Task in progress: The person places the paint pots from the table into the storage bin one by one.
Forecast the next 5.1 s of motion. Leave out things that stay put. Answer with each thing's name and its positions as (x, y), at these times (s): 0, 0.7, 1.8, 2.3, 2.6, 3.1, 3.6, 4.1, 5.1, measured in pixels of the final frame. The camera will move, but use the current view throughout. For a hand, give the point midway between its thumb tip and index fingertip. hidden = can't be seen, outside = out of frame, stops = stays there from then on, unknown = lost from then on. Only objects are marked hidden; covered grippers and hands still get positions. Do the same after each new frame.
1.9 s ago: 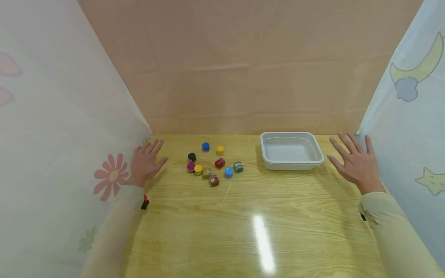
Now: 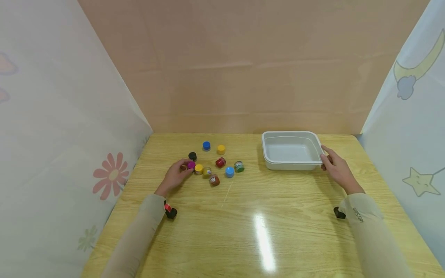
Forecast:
magenta paint pot: (191, 166) (190, 163) (193, 152) (198, 153) (204, 153) (223, 148) (237, 143) (247, 141) (269, 139)
white plastic storage bin: (293, 150) (292, 150) (290, 151) (287, 151) (285, 151) (284, 152) (282, 154) (281, 154) (278, 156)
left hand: (194, 166) (194, 163) (196, 150) (202, 151) (211, 152) (227, 147) (241, 142) (252, 141) (276, 140)
right hand: (328, 151) (328, 151) (325, 151) (322, 152) (321, 152) (319, 153) (317, 154) (316, 155) (311, 157)

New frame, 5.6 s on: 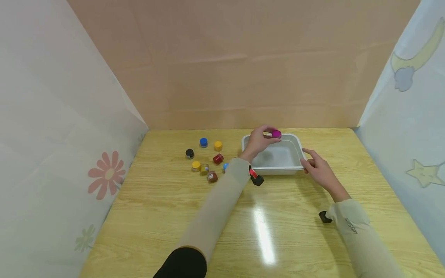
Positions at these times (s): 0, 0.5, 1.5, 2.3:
magenta paint pot: (276, 135) (280, 141) (280, 151) (283, 152)
left hand: (284, 135) (288, 142) (288, 151) (288, 152)

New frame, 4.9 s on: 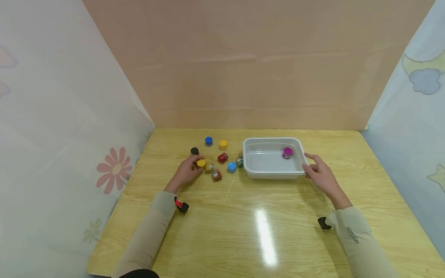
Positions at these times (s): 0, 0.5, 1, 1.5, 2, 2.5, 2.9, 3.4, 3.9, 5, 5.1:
yellow paint pot: (201, 164) (201, 164) (199, 163) (197, 159) (200, 155) (206, 155) (213, 156) (231, 154) (242, 152) (268, 151) (271, 149)
left hand: (205, 165) (206, 165) (204, 164) (202, 161) (206, 155) (214, 155) (222, 155) (236, 154) (248, 153) (277, 152) (280, 151)

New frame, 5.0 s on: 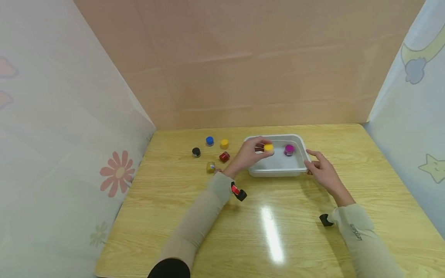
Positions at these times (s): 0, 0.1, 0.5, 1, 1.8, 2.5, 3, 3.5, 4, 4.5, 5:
yellow paint pot: (268, 148) (271, 146) (283, 146) (291, 151) (291, 155) stops
left hand: (277, 149) (280, 148) (292, 146) (300, 152) (299, 155) (300, 157) (300, 157) (300, 156) (300, 151) (276, 138) (243, 138)

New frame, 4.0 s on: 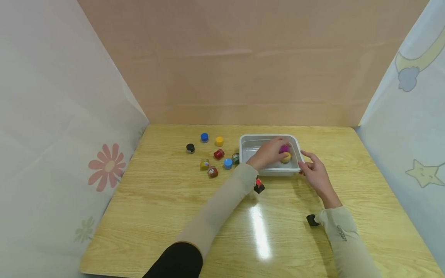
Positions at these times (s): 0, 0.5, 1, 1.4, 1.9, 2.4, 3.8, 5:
red paint pot: (219, 154) (219, 154) (219, 154) (219, 154) (219, 154) (219, 154) (231, 146) (259, 151)
left hand: (295, 151) (272, 138) (239, 137) (225, 146) (224, 151) (224, 151) (237, 146) (267, 154)

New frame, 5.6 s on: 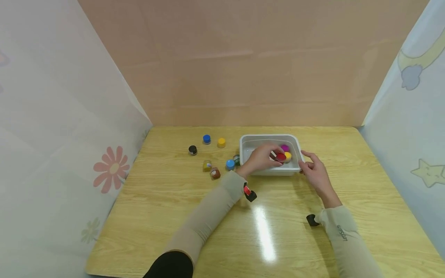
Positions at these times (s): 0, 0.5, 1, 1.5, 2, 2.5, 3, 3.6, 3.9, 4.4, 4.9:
red paint pot: (280, 158) (286, 161) (287, 162) stops
left hand: (288, 160) (294, 164) (295, 164) (295, 164) (295, 166) (296, 165) (296, 164) (282, 147) (261, 134) (233, 137) (229, 143)

